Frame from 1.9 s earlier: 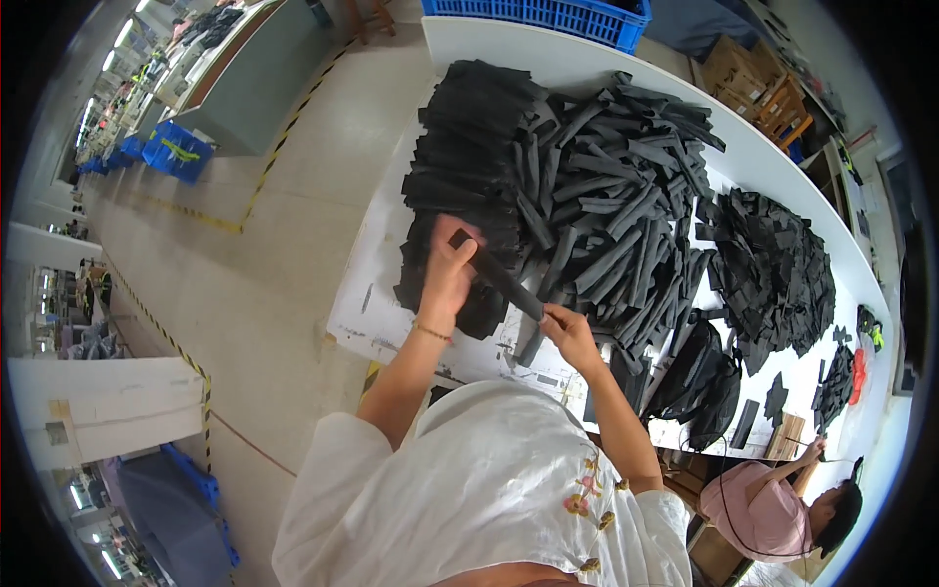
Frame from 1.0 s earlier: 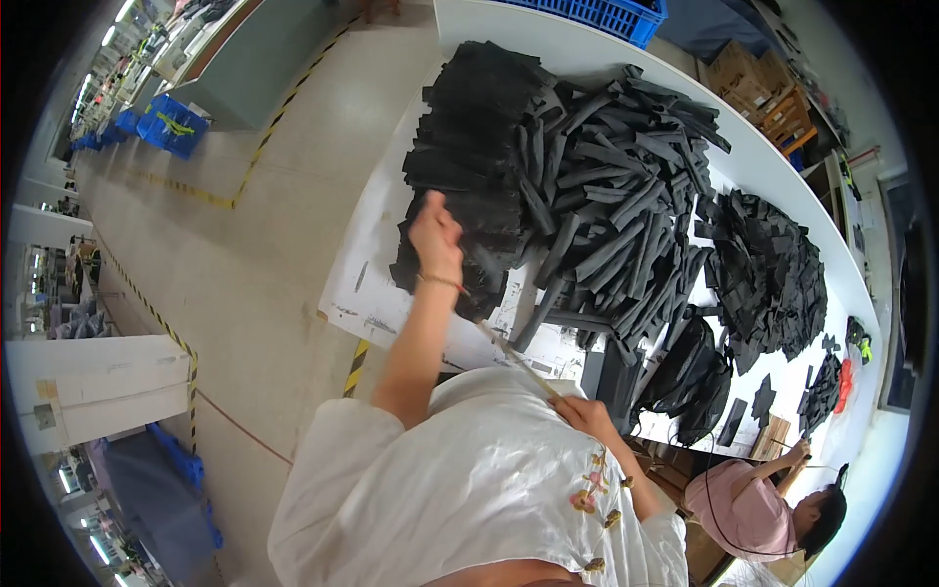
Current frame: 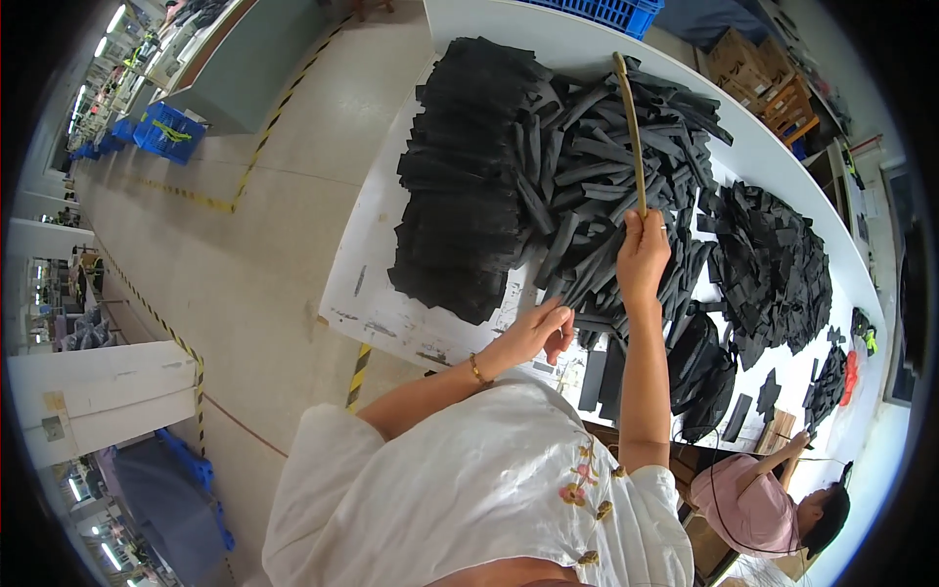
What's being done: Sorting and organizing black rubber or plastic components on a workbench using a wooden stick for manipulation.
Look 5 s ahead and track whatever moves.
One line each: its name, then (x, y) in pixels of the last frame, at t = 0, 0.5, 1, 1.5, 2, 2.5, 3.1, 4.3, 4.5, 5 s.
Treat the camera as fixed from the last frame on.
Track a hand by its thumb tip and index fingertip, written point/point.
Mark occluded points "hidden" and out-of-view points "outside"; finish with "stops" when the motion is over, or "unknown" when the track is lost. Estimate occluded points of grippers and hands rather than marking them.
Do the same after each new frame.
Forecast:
flat wooden stick: (635, 141) (674, 152) (566, 254) (511, 250) (511, 285) (545, 323) (552, 355) (625, 210) (561, 191) (590, 207)
black fabric sleeve: (610, 244) (653, 138) hidden hidden hidden hidden hidden hidden hidden hidden
black fabric sleeve: hidden hidden (480, 215) (507, 244) (496, 258) (517, 266) (477, 248) (569, 278) (570, 286) (553, 305)
left hand: (565, 308)/(566, 329) (499, 219)/(499, 211) (495, 217)/(494, 213) (498, 223)/(496, 213) (490, 222)/(497, 232) (498, 214)/(516, 225) (455, 209)/(470, 217) (557, 266)/(557, 257) (564, 278)/(560, 268) (545, 265)/(545, 268)
right hand: (632, 213)/(635, 220) (669, 205)/(675, 205) (609, 287)/(606, 278) (549, 292)/(545, 278) (532, 325)/(533, 322) (574, 375)/(572, 379) (585, 402)/(589, 401) (589, 275)/(589, 273) (589, 262)/(590, 261) (557, 279)/(565, 281)

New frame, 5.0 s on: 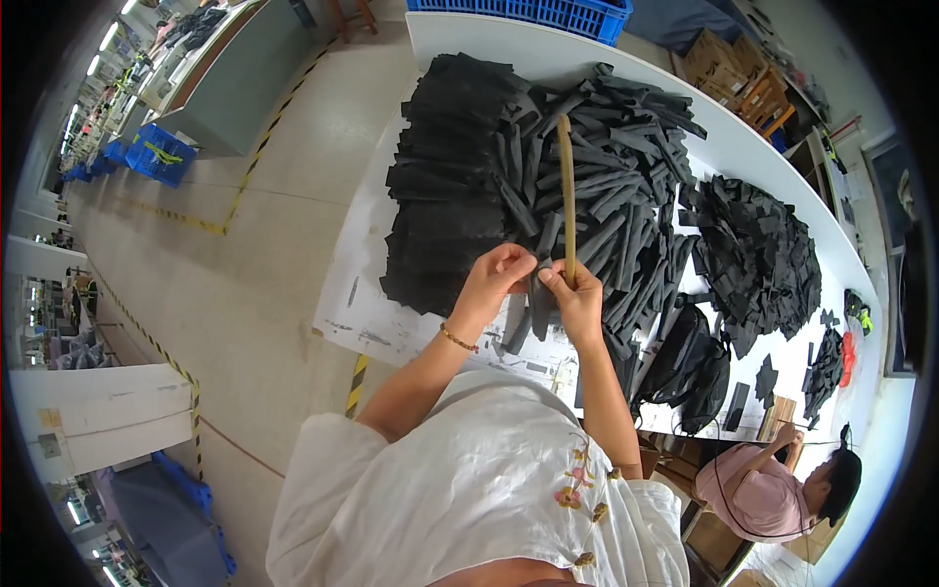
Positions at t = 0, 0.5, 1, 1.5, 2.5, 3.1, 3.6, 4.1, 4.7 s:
flat wooden stick: (569, 203) (571, 203) (601, 160) (545, 194) (565, 202) (551, 252) (489, 256) (504, 277) (551, 356)
black fabric sleeve: (540, 298) (537, 286) (557, 267) (542, 295) hidden hidden hidden hidden hidden
black fabric sleeve: hidden hidden hidden hidden hidden (473, 217) (490, 255) (493, 261) (428, 228)
left hand: (530, 260)/(529, 263) (530, 255)/(530, 257) (545, 293)/(540, 281) (520, 243)/(525, 249) (489, 227)/(486, 219) (486, 222)/(486, 218) (481, 229)/(485, 223) (485, 228)/(491, 234) (411, 191)/(430, 202)
right hand: (542, 273)/(550, 275) (548, 270)/(553, 266) (572, 234)/(571, 239) (544, 260)/(550, 266) (604, 253)/(604, 245) (593, 278)/(592, 270) (520, 287)/(522, 280) (518, 315)/(523, 306) (580, 402)/(582, 401)

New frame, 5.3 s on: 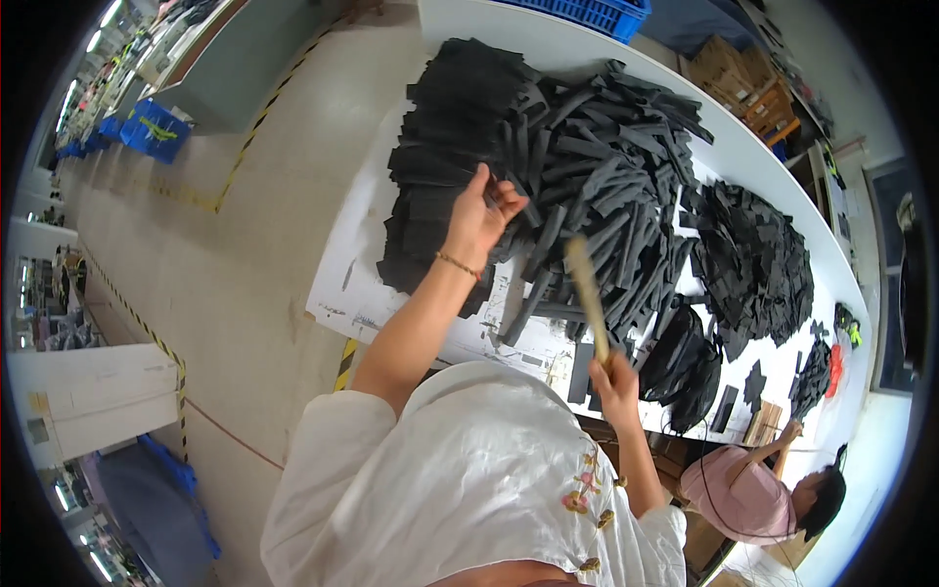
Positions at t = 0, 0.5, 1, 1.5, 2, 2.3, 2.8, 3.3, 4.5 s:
flat wooden stick: (590, 301) (527, 195) (543, 193) (515, 188) (584, 208) (612, 179) (648, 205) (687, 134) (563, 241)
black fabric sleeve: (493, 192) (527, 246) (529, 235) (534, 245) (537, 269) (546, 310) (566, 273) (638, 159) hidden
left hand: (480, 168)/(497, 184) (512, 211)/(523, 224) (509, 206)/(532, 222) (522, 216)/(539, 225) (518, 212)/(537, 201) (568, 301)/(569, 307) (561, 281)/(560, 297) (510, 260)/(512, 263) (497, 209)/(497, 204)
right hand: (586, 369)/(588, 368) (533, 267)/(536, 266) (536, 258)/(542, 254) (548, 251)/(551, 246) (572, 291)/(568, 292) (600, 259)/(601, 262) (586, 256)/(591, 253) (668, 170)/(672, 168) (605, 276)/(603, 268)

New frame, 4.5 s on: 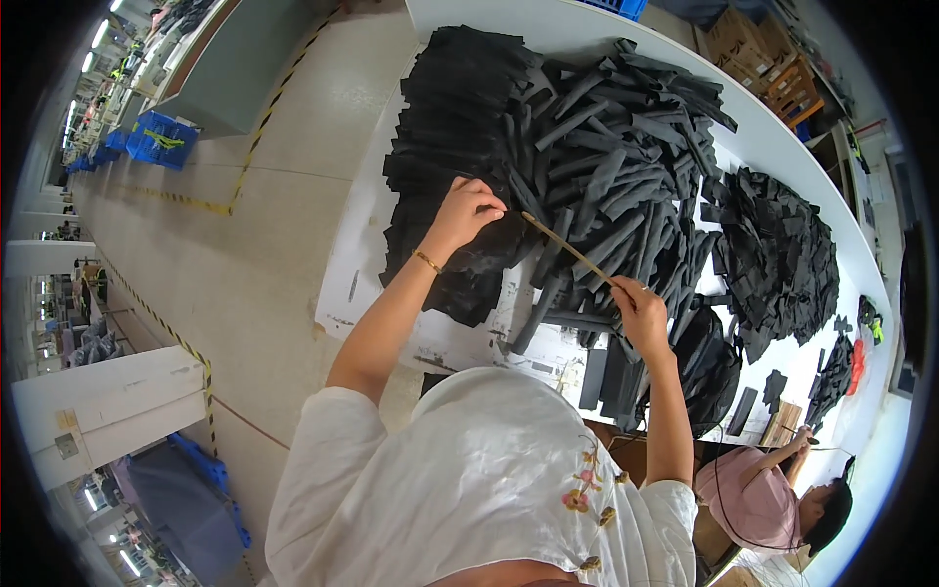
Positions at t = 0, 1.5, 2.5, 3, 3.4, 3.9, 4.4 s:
flat wooden stick: (572, 251) (487, 254) (540, 389) (539, 231) (725, 169) (577, 217) (564, 256)
black fabric sleeve: (481, 211) (492, 263) (447, 246) (547, 291) (612, 247) hidden hidden
left hand: (501, 216)/(501, 210) (491, 247)/(504, 247) (441, 212)/(457, 221) (551, 289)/(548, 286) (561, 327)/(553, 346) (485, 225)/(484, 219) (499, 233)/(499, 225)
right hand: (617, 289)/(615, 280) (518, 302)/(520, 288) (573, 418)/(577, 418) (555, 291)/(561, 298) (675, 195)/(661, 208) (621, 261)/(621, 251) (596, 275)/(595, 261)

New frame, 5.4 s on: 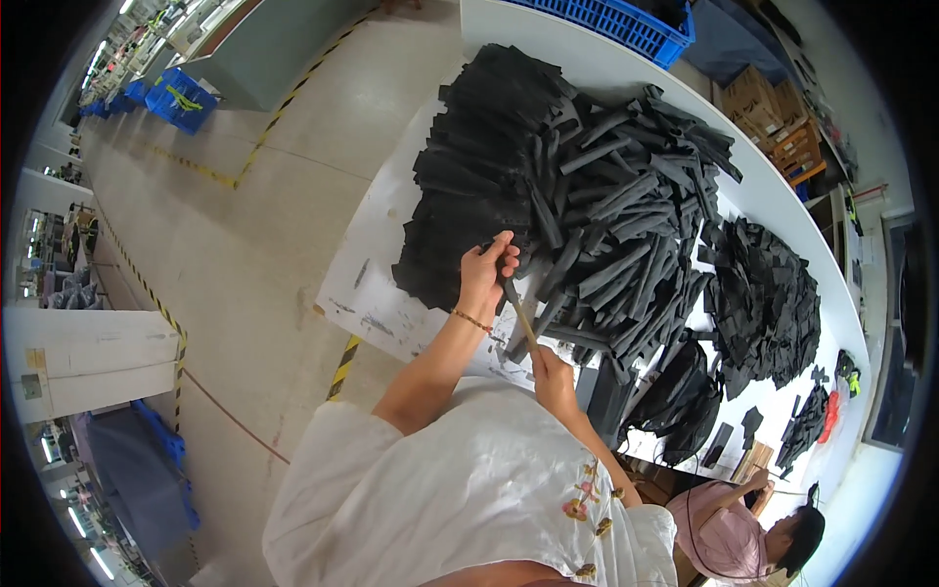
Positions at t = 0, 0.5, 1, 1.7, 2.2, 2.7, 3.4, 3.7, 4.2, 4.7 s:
flat wooden stick: (519, 313) (545, 323) (527, 340) (532, 342) (582, 384) (613, 221) (661, 211) (645, 224) (716, 189) (560, 275)
black fabric sleeve: (503, 273) (530, 282) (510, 284) (515, 287) (503, 257) (541, 303) (581, 288) (567, 286) (690, 192) hidden
left hand: (505, 231)/(509, 236) (521, 248)/(538, 257) (505, 249)/(515, 264) (504, 245)/(518, 264) (473, 218)/(485, 219) (522, 237)/(535, 243) (574, 272)/(569, 282) (564, 274)/(563, 285) (522, 262)/(519, 258) (493, 239)/(492, 233)
right hand: (535, 355)/(535, 357) (554, 364)/(548, 362) (540, 379)/(533, 384) (548, 387)/(544, 392) (557, 373)/(562, 371) (565, 296)/(571, 307) (607, 273)/(604, 277) (604, 288)/(603, 273) (684, 223)/(700, 218) (599, 313)/(599, 299)

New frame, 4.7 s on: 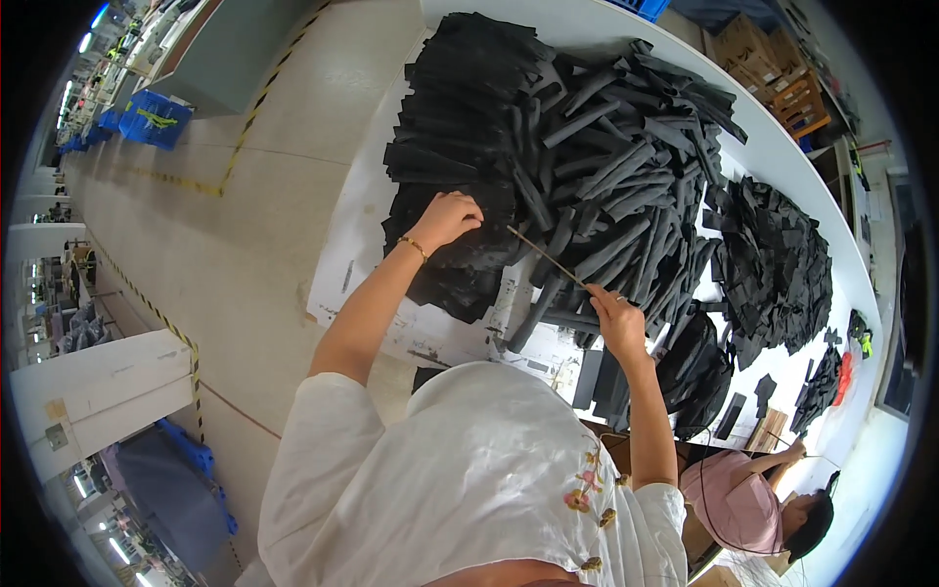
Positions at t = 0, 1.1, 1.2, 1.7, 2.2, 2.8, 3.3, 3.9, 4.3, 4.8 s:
flat wooden stick: (552, 261) (492, 253) (499, 272) (543, 342) (539, 216) (553, 193) (644, 108) (605, 178) (686, 109) (563, 260)
black fabric sleeve: (462, 225) (499, 266) (498, 269) (487, 262) (520, 277) (577, 282) (615, 202) (567, 265) (660, 175) (662, 167)
left hand: (478, 226)/(476, 220) (486, 238)/(498, 241) (480, 231)/(492, 233) (460, 209)/(472, 214) (484, 231)/(494, 237) (572, 302)/(570, 310) (543, 278)/(541, 270) (554, 221)/(561, 230) (496, 224)/(493, 218) (492, 223)/(493, 218)
right hand: (596, 300)/(596, 284) (520, 305)/(520, 302) (522, 320)/(523, 318) (568, 396)/(575, 401) (536, 289)/(542, 284) (599, 262)/(605, 265) (641, 205)/(645, 224) (573, 257)/(577, 259) (676, 178)/(686, 171) (611, 297)/(609, 289)

